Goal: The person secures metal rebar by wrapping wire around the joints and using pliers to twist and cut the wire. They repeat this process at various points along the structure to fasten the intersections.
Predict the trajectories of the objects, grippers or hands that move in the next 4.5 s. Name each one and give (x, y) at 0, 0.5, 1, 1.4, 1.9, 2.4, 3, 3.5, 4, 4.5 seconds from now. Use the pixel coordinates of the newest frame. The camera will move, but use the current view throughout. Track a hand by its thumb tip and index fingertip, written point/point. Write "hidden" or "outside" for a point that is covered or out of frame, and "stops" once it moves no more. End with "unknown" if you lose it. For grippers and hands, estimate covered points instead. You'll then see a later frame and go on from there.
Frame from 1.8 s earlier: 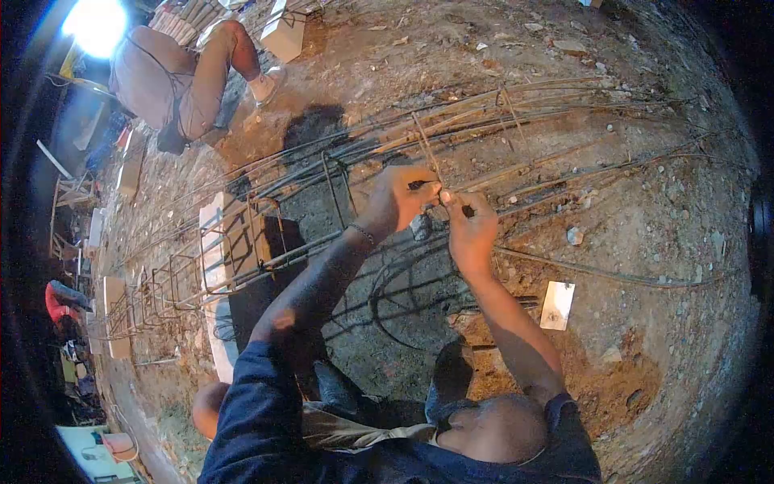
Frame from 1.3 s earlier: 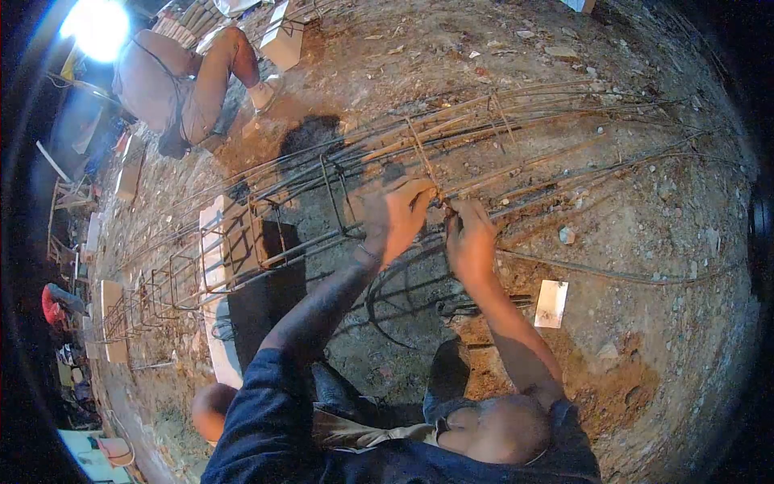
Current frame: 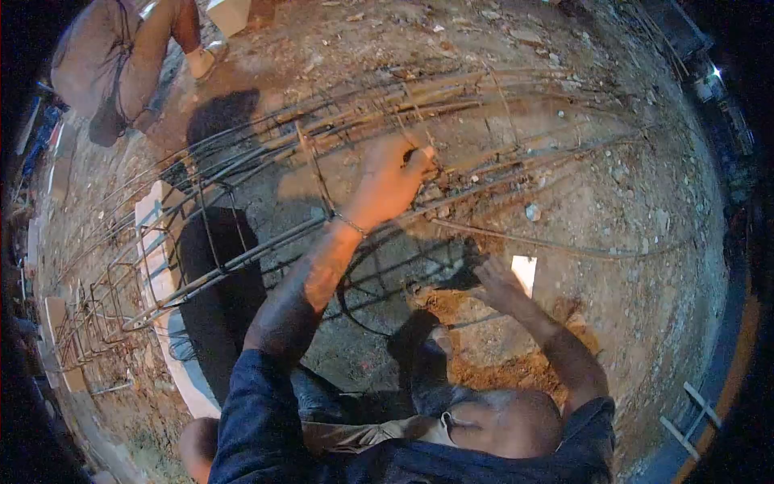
long-handled metal pliers: (452, 288) (447, 286) (499, 261) (484, 243) (487, 228) (469, 222) (487, 192) (519, 218) (540, 176) (545, 204)
thin tie wire: (431, 157) (429, 161) (423, 164) (424, 169) (423, 162) (422, 162) (425, 166) (428, 170) (448, 165) (447, 166)
left hand: (432, 153)/(420, 164) (427, 151)/(421, 161) (420, 154)/(412, 159) (418, 157)/(413, 161) (416, 160)/(412, 164) (416, 158)/(411, 166) (479, 267)/(468, 230) (522, 198)/(510, 172) (534, 181)/(523, 168) (532, 199)/(524, 192)
right hand: (473, 293)/(477, 266) (476, 297)/(469, 284) (517, 297)/(512, 275) (507, 248)/(500, 243) (525, 237)/(515, 233) (495, 234)/(494, 233) (518, 211)/(518, 192) (552, 270)/(565, 250) (580, 176)/(571, 165) (572, 221)/(571, 201)

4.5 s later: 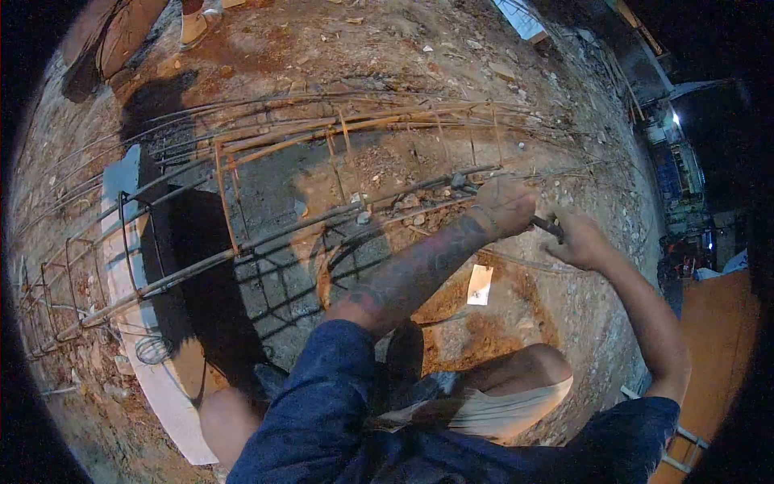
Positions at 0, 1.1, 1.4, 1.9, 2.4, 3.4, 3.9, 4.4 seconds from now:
long-handled metal pliers: (536, 220) (475, 250) (482, 259) (489, 251) (493, 254) (506, 275) (466, 262) (497, 248)
thin tie wire: (457, 180) (453, 184) (452, 186) (453, 181) (447, 183) (460, 206) hidden hidden
left hand: (525, 215)/(519, 210) (472, 261)/(457, 216) (493, 204)/(481, 212) (496, 218)/(472, 207) (474, 189)/(492, 200) (508, 241)/(517, 252) (444, 252)/(429, 256) (467, 222)/(469, 232)
right hand: (553, 234)/(553, 220) (487, 283)/(484, 267) (487, 282)/(483, 269) (479, 281)/(484, 280) (508, 284)/(499, 298) (521, 322)/(539, 299) (493, 303)/(489, 297) (499, 246)/(499, 233)

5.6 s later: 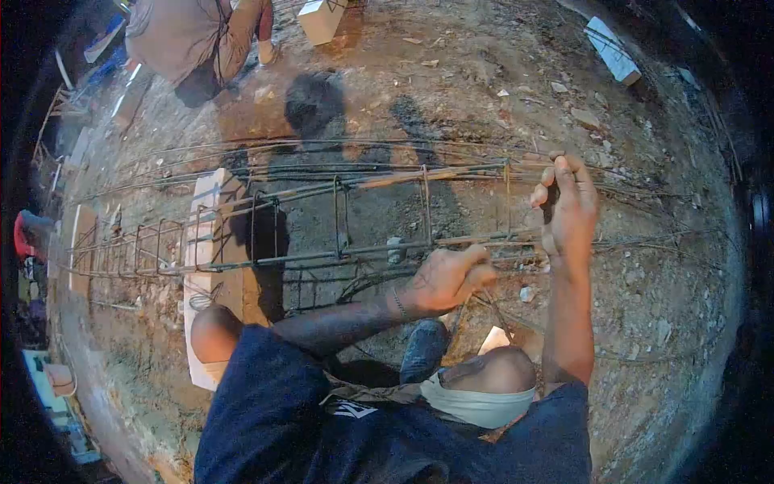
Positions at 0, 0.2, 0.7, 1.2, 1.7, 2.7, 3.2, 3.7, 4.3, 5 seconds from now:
thin tie wire: (520, 224) (463, 232) (454, 218) (434, 173) (426, 175) (421, 166) (428, 171) (418, 152) (402, 144) (425, 149)
left hand: (492, 273)/(482, 266) (456, 261)/(457, 271) (400, 161)/(393, 149) (435, 152)/(432, 147) (419, 170)/(421, 171) (420, 162)/(423, 163) (418, 160)/(420, 153) (417, 165)/(415, 159) (408, 150)/(414, 144) (425, 165)/(421, 159)
right hand: (563, 159)/(551, 161) (483, 190)/(478, 182) (467, 219)/(460, 215) (441, 193)/(438, 188) (429, 187)/(427, 184) (425, 169)/(436, 193) (437, 194)/(444, 196) (437, 146)/(442, 150) (393, 139)/(370, 140) (432, 130)/(429, 88)

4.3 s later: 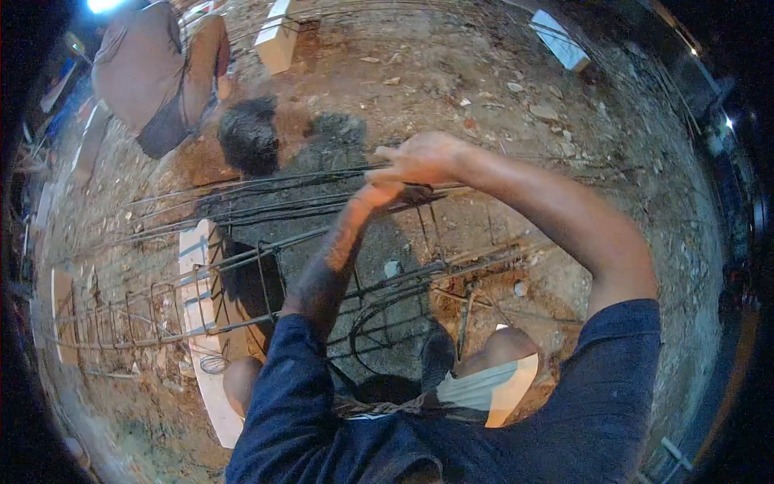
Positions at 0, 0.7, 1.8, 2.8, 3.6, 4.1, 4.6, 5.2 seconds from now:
long-handled metal pliers: (463, 317) (463, 317) (463, 317) (462, 145) (455, 121) (441, 112) (427, 111) (431, 114)
thin tie wire: (400, 175) (423, 178) (428, 194) stops
left hand: (400, 179)/(404, 171) (427, 193)/(420, 187) (350, 204)/(347, 197) (453, 129)/(455, 136) (470, 148)/(465, 134) (458, 134)/(451, 140) (458, 130)/(454, 140) (441, 120)/(432, 122)
right hand: (400, 175)/(376, 178) (466, 176)/(470, 140) (491, 322)/(506, 307) (487, 134)/(488, 129) (455, 120)/(456, 117) (446, 93)/(452, 58) (407, 39)/(410, 67) (404, 57)/(414, 71)

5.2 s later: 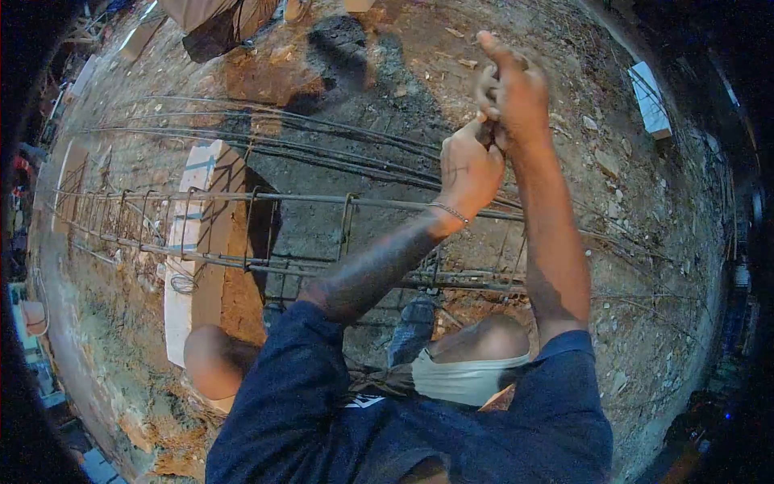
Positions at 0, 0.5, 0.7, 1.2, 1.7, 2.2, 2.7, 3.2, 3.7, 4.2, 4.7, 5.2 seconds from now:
long-handled metal pliers: (489, 128) (480, 113) (464, 119) (462, 121) (498, 145) (464, 138) (475, 153) (457, 144) (469, 120) (462, 122) (493, 152) (489, 143)
thin tie wire: (445, 207) (445, 207) (444, 210) (443, 212) (448, 208) (442, 211) (444, 217) (446, 216) (449, 207) (446, 207) (463, 215) (459, 218)
left hand: (498, 139)/(487, 136) (491, 124)/(476, 124) (468, 136)/(458, 141) (473, 136)/(461, 135) (491, 146)/(477, 155) (493, 147)/(483, 156) (499, 152)/(494, 154) (489, 158)/(483, 159) (482, 135)/(470, 127) (488, 146)/(454, 141) (498, 152)/(464, 102) (512, 158)/(497, 151)
right hand: (481, 50)/(488, 72) (485, 40)/(489, 58) (459, 59)/(455, 81) (446, 58)/(455, 84) (559, 74)/(535, 91) (482, 48)/(471, 66) (496, 66)/(486, 88) (480, 66)/(471, 81) (462, 47)/(474, 63) (476, 36)/(471, 51) (540, 73)/(530, 85) (572, 43)/(544, 85)

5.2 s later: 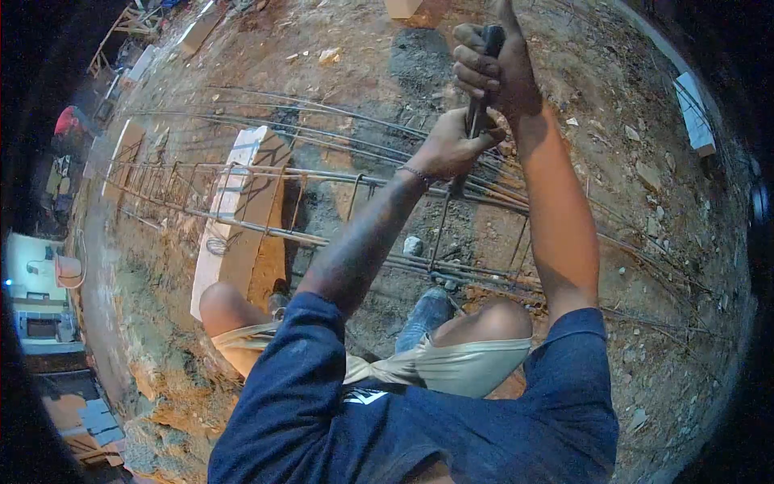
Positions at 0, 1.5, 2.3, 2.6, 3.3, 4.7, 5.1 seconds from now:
long-handled metal pliers: (475, 119) hidden hidden hidden hidden (453, 239) (453, 239)
thin tie wire: hidden (281, 241) (202, 191) (232, 203) (311, 199) (367, 180) (354, 190)
left hand: (501, 134)/(493, 131) (274, 240)/(300, 244) (196, 229)/(204, 198) (219, 227)/(239, 244) (300, 222)/(295, 267) (363, 160)/(365, 156) (338, 194)/(342, 184)
right hand: (522, 4)/(500, 48) (270, 233)/(286, 209) (190, 195)/(208, 195) (239, 140)/(249, 145) (344, 158)/(341, 164) (373, 196)/(371, 197) (356, 193)/(359, 189)

